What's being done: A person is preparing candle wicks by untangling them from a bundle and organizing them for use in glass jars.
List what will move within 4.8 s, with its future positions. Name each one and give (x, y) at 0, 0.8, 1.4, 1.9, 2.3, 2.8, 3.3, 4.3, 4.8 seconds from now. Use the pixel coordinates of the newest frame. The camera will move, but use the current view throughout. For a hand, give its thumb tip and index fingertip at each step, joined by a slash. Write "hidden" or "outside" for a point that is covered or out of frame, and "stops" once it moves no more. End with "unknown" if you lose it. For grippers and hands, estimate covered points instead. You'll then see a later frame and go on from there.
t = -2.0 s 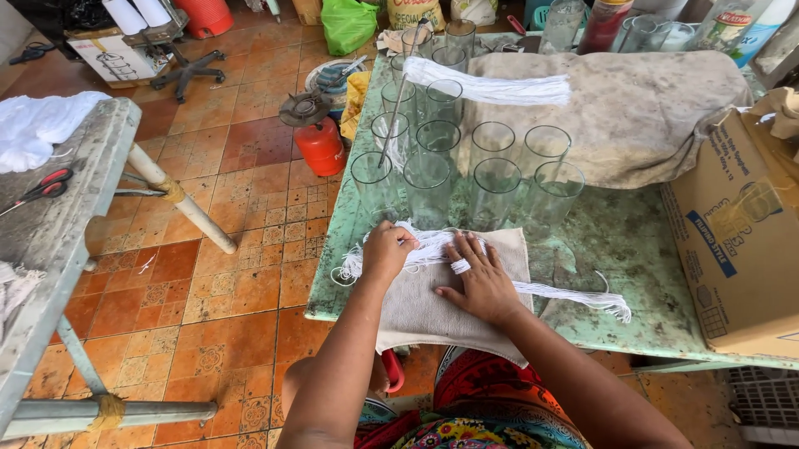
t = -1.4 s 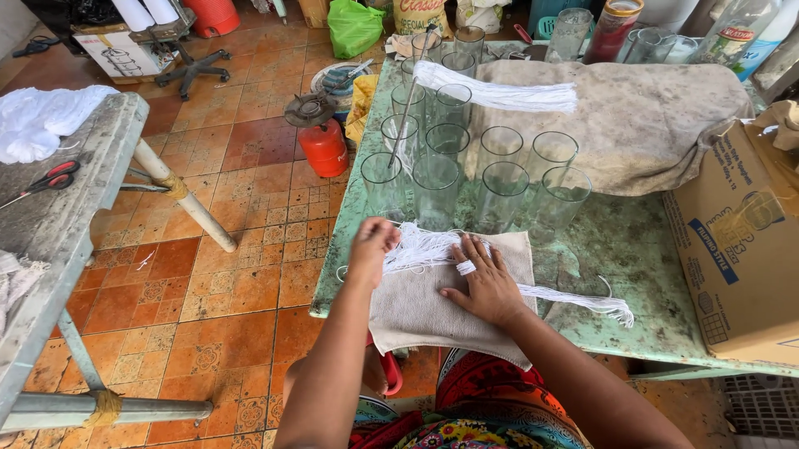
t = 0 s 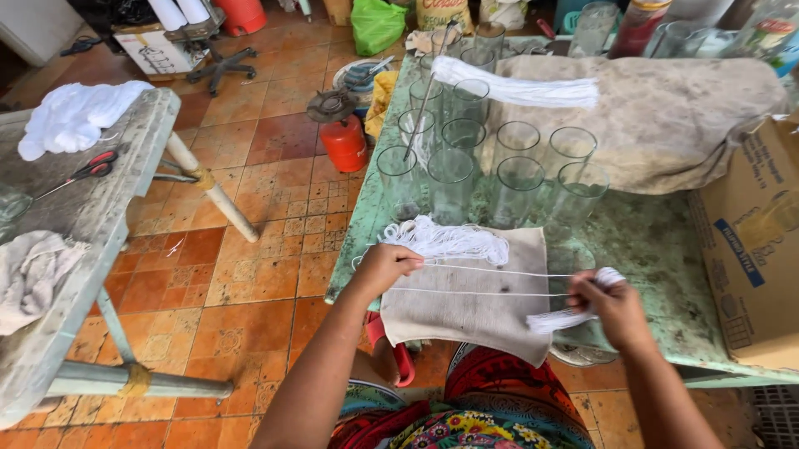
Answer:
looped bundle of white wicks: (581, 307) (614, 308) (602, 310) (605, 309) (626, 291) (545, 305) (497, 320) (504, 304) (637, 277)
single white wick strand: (487, 277) (512, 280) (492, 291) (505, 280) (506, 275) (467, 290) (467, 299) (486, 287) (549, 275)
left hand: (422, 266)/(425, 261) (421, 274)/(419, 278) (387, 289)/(384, 293) (387, 295)/(384, 292) (404, 283)/(405, 282) (476, 290)/(476, 287) (478, 298)/(478, 297) (480, 289)/(479, 287) (445, 290)/(448, 286)
right hand: (576, 281)/(572, 285) (637, 273)/(628, 257) (608, 276)/(602, 280) (638, 269)/(630, 251) (605, 260)/(631, 229) (485, 290)/(499, 251) (479, 301)/(471, 293) (511, 278)/(505, 291) (717, 226)/(722, 219)

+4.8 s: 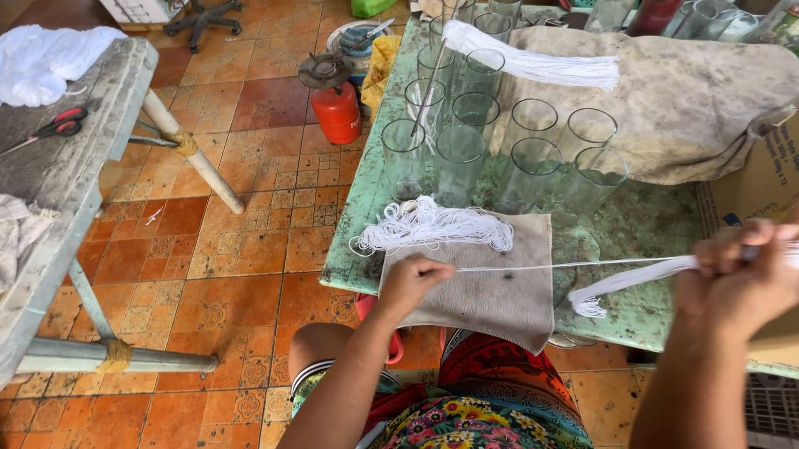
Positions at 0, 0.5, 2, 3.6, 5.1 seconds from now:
looped bundle of white wicks: (655, 272) (546, 273) (544, 272) (552, 272) (604, 301)
single white wick strand: hidden hidden (256, 249) (185, 225) (511, 272)
left hand: (449, 274)/(452, 270) (430, 233)/(432, 230) (213, 138)/(208, 133) (14, 171)/(20, 153) (423, 264)/(421, 275)
right hand: (750, 224)/(755, 216) (453, 268)/(459, 222) (446, 270)/(468, 217) (459, 258)/(477, 228) (613, 277)/(614, 278)

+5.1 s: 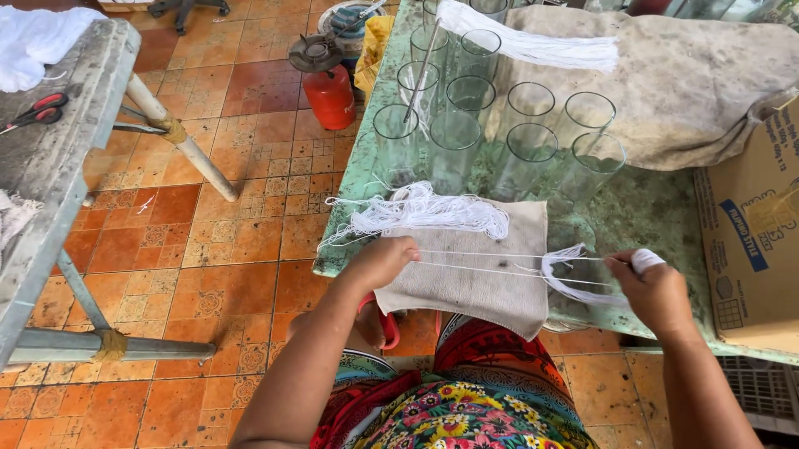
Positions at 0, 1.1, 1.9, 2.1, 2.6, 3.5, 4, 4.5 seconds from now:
looped bundle of white wicks: (599, 289) (600, 296) (672, 279) (713, 301) (512, 290) (455, 280) (489, 288) (485, 281)
single white wick strand: (506, 262) (496, 266) (542, 251) (491, 301) (445, 289) (422, 270) (442, 292) (439, 281)
left hand: (416, 254)/(414, 265) (395, 251)/(395, 252) (367, 260)/(363, 257) (384, 264)/(388, 249) (450, 298)/(459, 273) (411, 276)/(411, 271) (433, 299)/(432, 296) (433, 286)/(430, 289)
right hand: (609, 265)/(609, 267) (616, 267)/(606, 265) (721, 252)/(734, 239) (613, 287)/(642, 236) (456, 288)/(464, 237) (431, 276)/(429, 271) (445, 282)/(445, 279) (455, 274)/(455, 276)

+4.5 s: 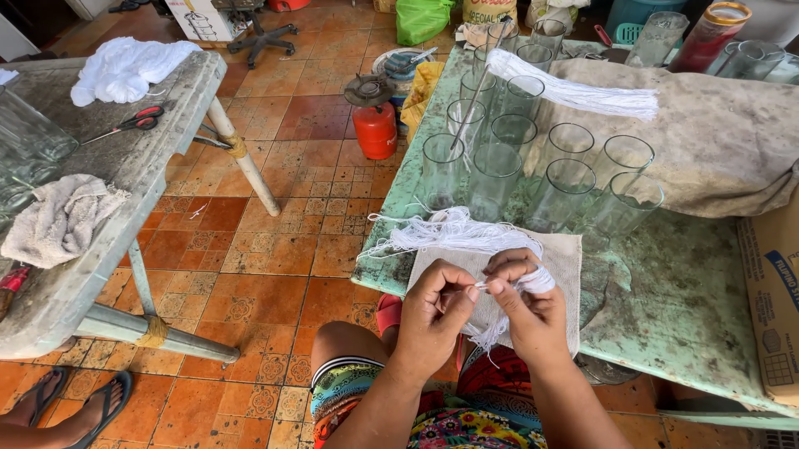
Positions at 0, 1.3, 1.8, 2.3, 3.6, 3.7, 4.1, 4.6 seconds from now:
looped bundle of white wicks: (524, 289) (502, 292) (495, 290) (557, 286) (577, 297) (583, 298) (720, 270) (544, 294)
single white wick strand: (481, 286) (493, 286) (467, 273) (535, 284) hidden hidden hidden hidden
single white wick strand: hidden hidden hidden hidden (206, 223) (203, 227) (600, 298) (489, 280)
left hand: (475, 290)/(472, 293) (480, 285)/(484, 278) (454, 270)/(457, 266) (499, 310)/(505, 297) (40, 250)/(46, 234) (1, 243)/(8, 227) (399, 212)/(399, 215) (478, 219)/(477, 218)
right hand: (496, 281)/(496, 283) (516, 280)/(502, 294) (475, 293)/(468, 303) (580, 259)/(578, 231) (493, 274)/(512, 280) (521, 257)/(524, 257) (678, 256)/(744, 217) (526, 275)/(519, 270)

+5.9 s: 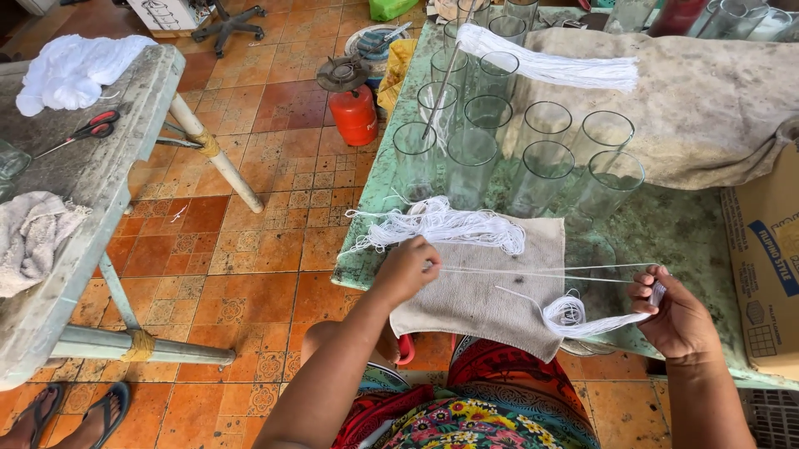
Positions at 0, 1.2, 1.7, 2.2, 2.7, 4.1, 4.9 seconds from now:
looped bundle of white wicks: (605, 323) (648, 308) (531, 280) (534, 282) (527, 289) (610, 290) (562, 294)
single white wick strand: (543, 272) (542, 253) (477, 273) (487, 280) (478, 277) (542, 285) hidden
left hand: (438, 268)/(436, 267) (397, 259)/(395, 254) (491, 279)/(503, 265) (484, 287)/(483, 284) (473, 275)/(473, 269) (483, 300)/(485, 294) (443, 223)/(440, 221)
right hand: (657, 268)/(655, 273) (683, 254)/(681, 261) (491, 278)/(487, 274) (496, 282)/(494, 281) (489, 283)/(484, 283) (643, 263)/(641, 238) (455, 272)/(469, 214)

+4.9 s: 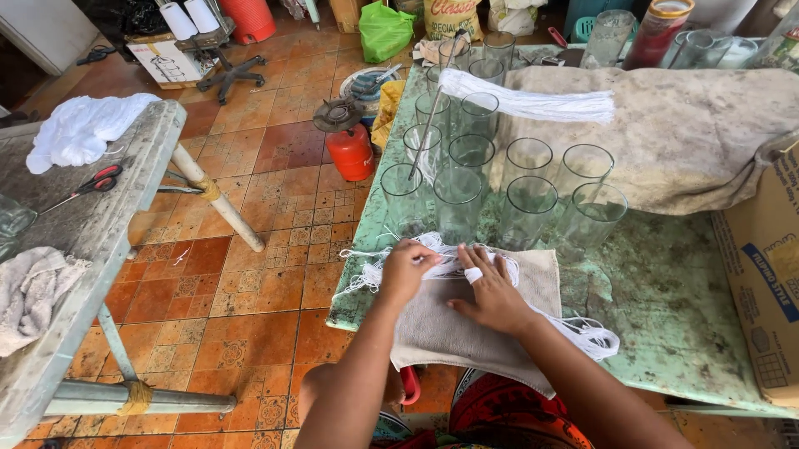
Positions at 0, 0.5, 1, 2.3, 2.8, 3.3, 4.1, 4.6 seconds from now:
looped bundle of white wicks: (556, 324) (554, 326) (577, 325) (626, 347) (645, 351) (644, 352) (651, 329) (550, 322)
single white wick strand: hidden (246, 267) (465, 268) (526, 315) (535, 308) (540, 310) (523, 293) (477, 303)
left hand: (435, 257)/(431, 255) (123, 284)/(131, 288) (431, 274)/(433, 272) (448, 296)/(451, 288) (432, 287)/(429, 286) (433, 284)/(433, 284) (393, 298)/(399, 296) (483, 310)/(485, 298)
right hand: (449, 305)/(459, 246) (446, 309)/(461, 252) (509, 282)/(510, 243) (625, 317)/(624, 326) (665, 313)/(653, 296) (672, 307)/(663, 292) (641, 290)/(668, 254) (487, 304)/(499, 264)

